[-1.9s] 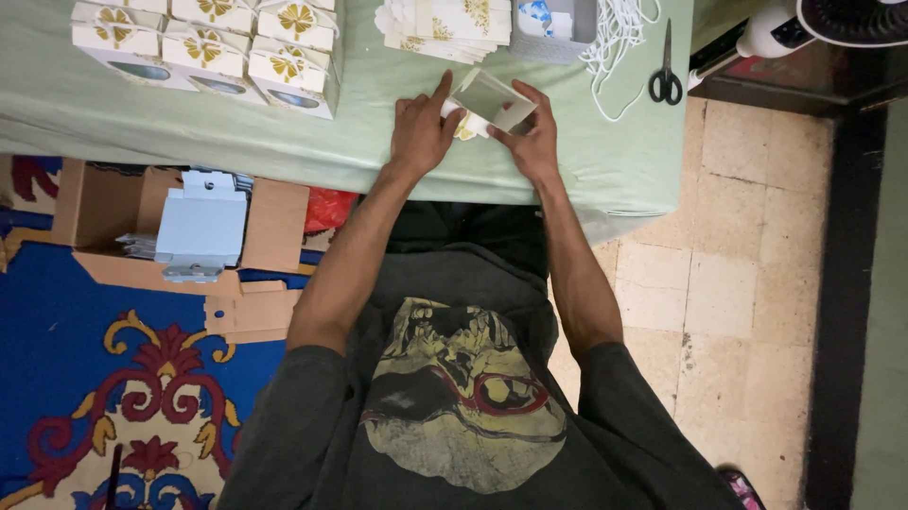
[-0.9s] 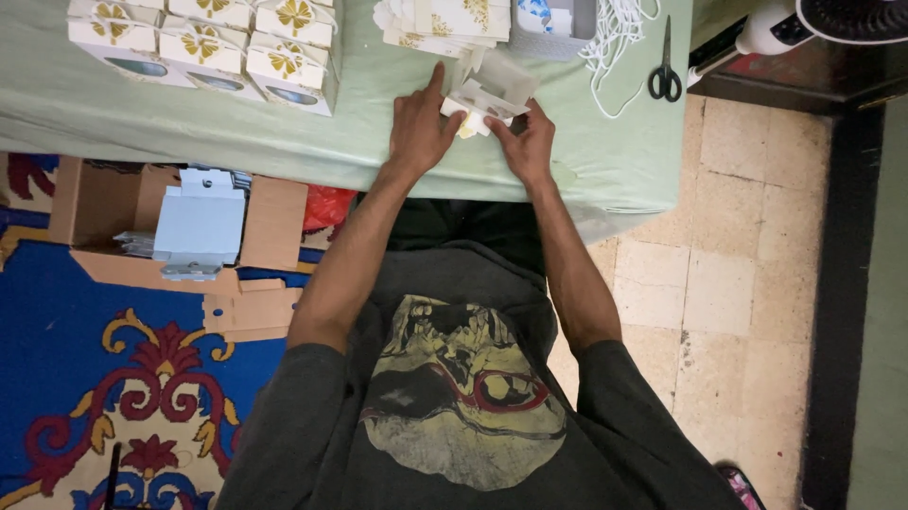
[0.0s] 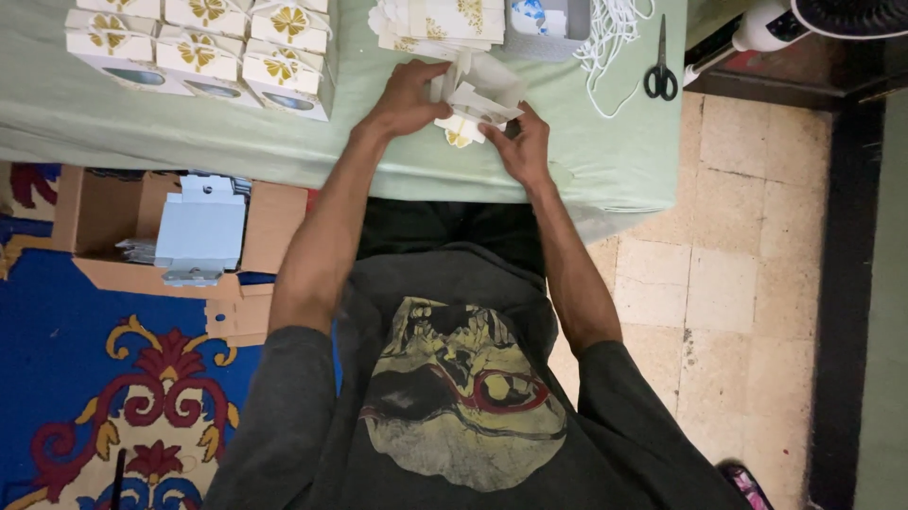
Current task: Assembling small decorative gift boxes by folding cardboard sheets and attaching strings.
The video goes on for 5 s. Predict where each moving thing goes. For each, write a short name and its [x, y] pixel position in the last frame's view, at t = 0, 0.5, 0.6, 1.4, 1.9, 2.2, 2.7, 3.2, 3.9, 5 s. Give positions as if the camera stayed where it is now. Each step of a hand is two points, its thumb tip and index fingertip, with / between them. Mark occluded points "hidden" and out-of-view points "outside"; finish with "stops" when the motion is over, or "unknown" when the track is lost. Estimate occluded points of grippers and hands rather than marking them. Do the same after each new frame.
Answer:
left hand: [450, 110]/[455, 65] [448, 122]/[443, 76] [448, 125]/[442, 82] [452, 131]/[442, 91] [454, 126]/[434, 70] [452, 127]/[440, 89] [451, 126]/[443, 93] [452, 120]/[428, 64] [488, 130]/[431, 71] [481, 127]/[426, 68]
right hand: [480, 122]/[494, 107] [478, 127]/[490, 98] [480, 130]/[490, 105] [476, 132]/[494, 102] [479, 135]/[491, 107] [479, 133]/[492, 103] [478, 118]/[494, 87] [477, 119]/[492, 95] [481, 124]/[495, 99] [478, 129]/[497, 106]

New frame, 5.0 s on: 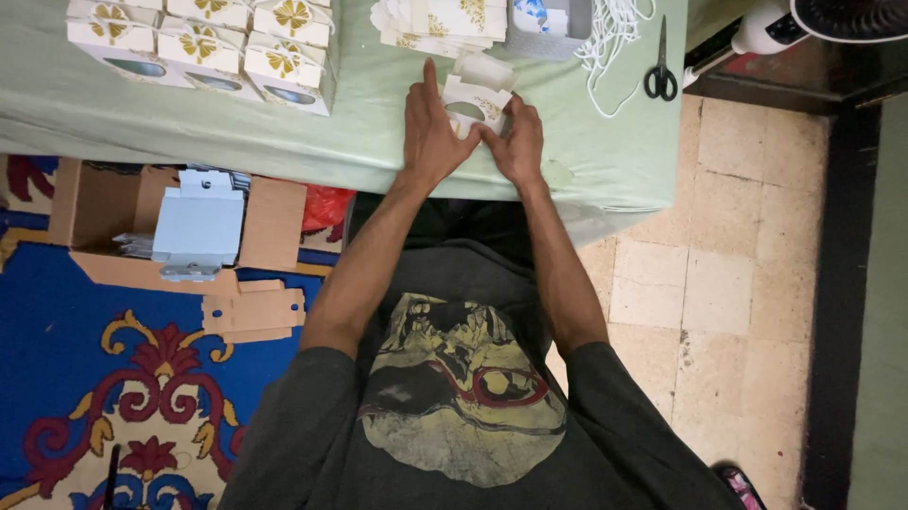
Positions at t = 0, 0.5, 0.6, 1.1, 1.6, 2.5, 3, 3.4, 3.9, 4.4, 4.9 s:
left hand: [481, 124]/[427, 64] [453, 119]/[429, 65] [457, 122]/[433, 66] [486, 128]/[444, 81] [483, 137]/[446, 76] [469, 150]/[463, 83] [465, 147]/[464, 86] [465, 150]/[463, 81] [463, 150]/[463, 90] stops
right hand: [478, 126]/[498, 103] [473, 126]/[500, 98] [474, 127]/[499, 100] [475, 130]/[500, 104] [475, 139]/[499, 119] [481, 143]/[495, 136] [475, 147]/[498, 147] [471, 146]/[502, 138] [471, 130]/[492, 96] [470, 98]/[468, 124] [530, 78]/[517, 69]

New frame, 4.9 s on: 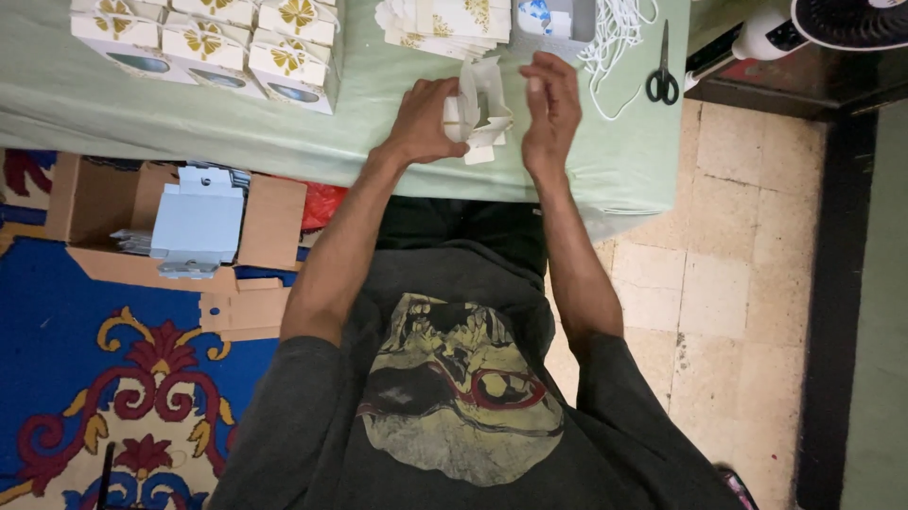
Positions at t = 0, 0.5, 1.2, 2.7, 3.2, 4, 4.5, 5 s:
left hand: [465, 153]/[464, 92] [468, 151]/[466, 87] [472, 151]/[467, 84] [466, 150]/[466, 87] [491, 141]/[443, 49] [490, 126]/[483, 79] [489, 127]/[489, 79] [488, 125]/[463, 59]
right hand: [534, 80]/[521, 71] [483, 61]/[484, 50] [470, 97]/[461, 29] [510, 91]/[507, 69] [502, 93]/[504, 72] [499, 92]/[498, 63] [500, 95]/[499, 52] [501, 98]/[489, 52]

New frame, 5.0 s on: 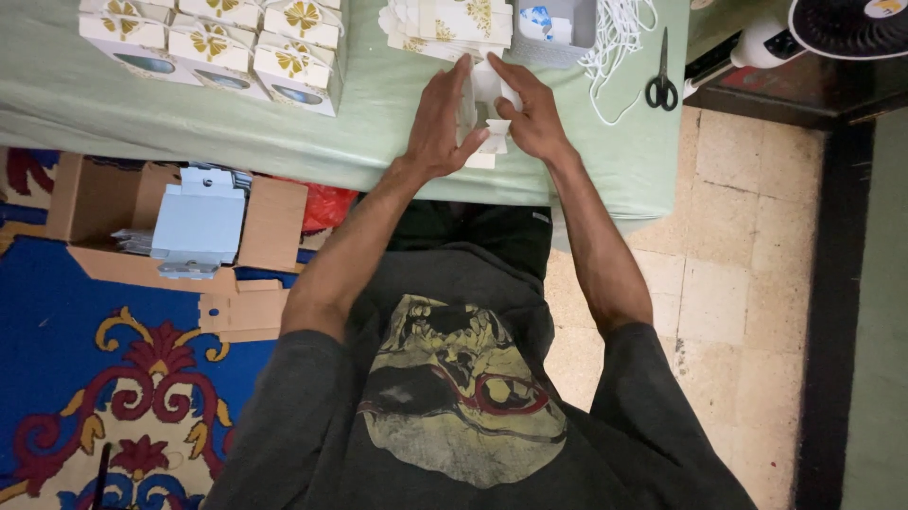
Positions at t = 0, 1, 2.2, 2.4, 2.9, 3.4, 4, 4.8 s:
left hand: [488, 128]/[464, 62] [489, 127]/[479, 71] [490, 129]/[481, 74] [495, 136]/[482, 73] [502, 142]/[482, 73] [504, 147]/[479, 72] [502, 142]/[492, 81] [507, 146]/[492, 82]
right hand: [501, 102]/[490, 56] [495, 41]/[527, 74] [498, 103]/[498, 107] [499, 129]/[491, 109] [488, 154]/[484, 127] [484, 152]/[481, 107] [478, 151]/[489, 136] [489, 151]/[492, 134]

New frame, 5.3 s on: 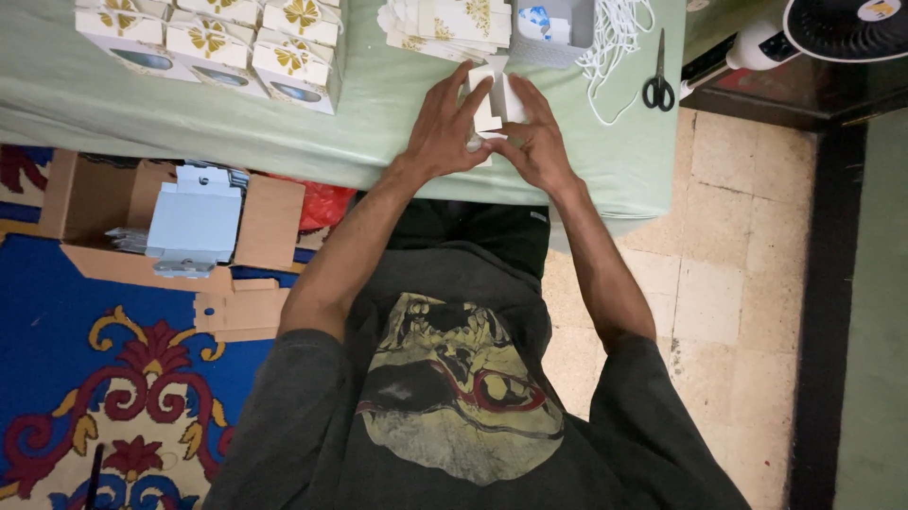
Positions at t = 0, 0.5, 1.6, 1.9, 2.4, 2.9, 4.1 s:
right hand: [486, 142]/[491, 131] [486, 140]/[486, 131] [491, 138]/[504, 81] [492, 140]/[494, 67] [484, 146]/[481, 62] [500, 96]/[478, 63] [493, 70]/[479, 71]

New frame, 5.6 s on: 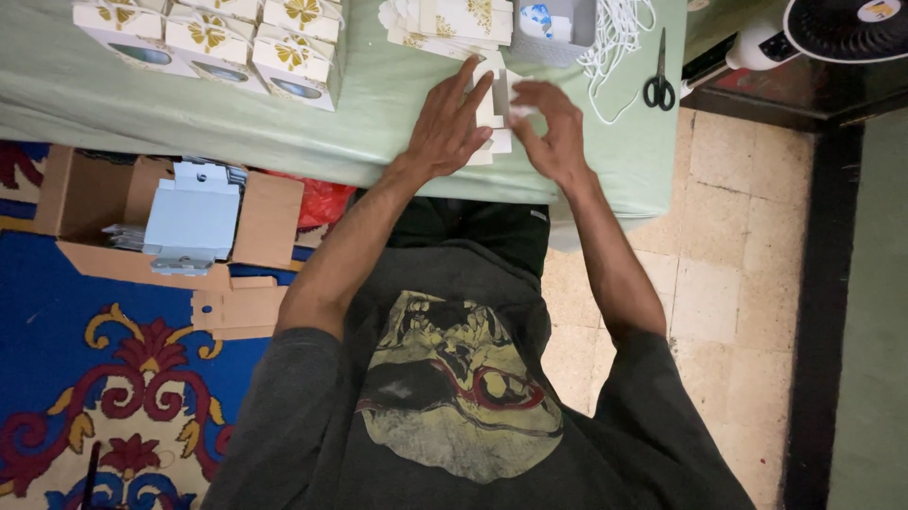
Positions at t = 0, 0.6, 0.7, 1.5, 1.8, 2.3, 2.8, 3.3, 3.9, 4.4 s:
left hand: [494, 130]/[491, 76] [493, 127]/[493, 77] [494, 125]/[492, 75] [494, 110]/[481, 60] [494, 120]/[505, 90] stops
right hand: [510, 114]/[510, 102] [498, 61]/[501, 43] [498, 62]/[502, 41] [505, 65]/[507, 60] [508, 68]/[504, 63] [508, 69]/[495, 64] [500, 72]/[496, 66] stops

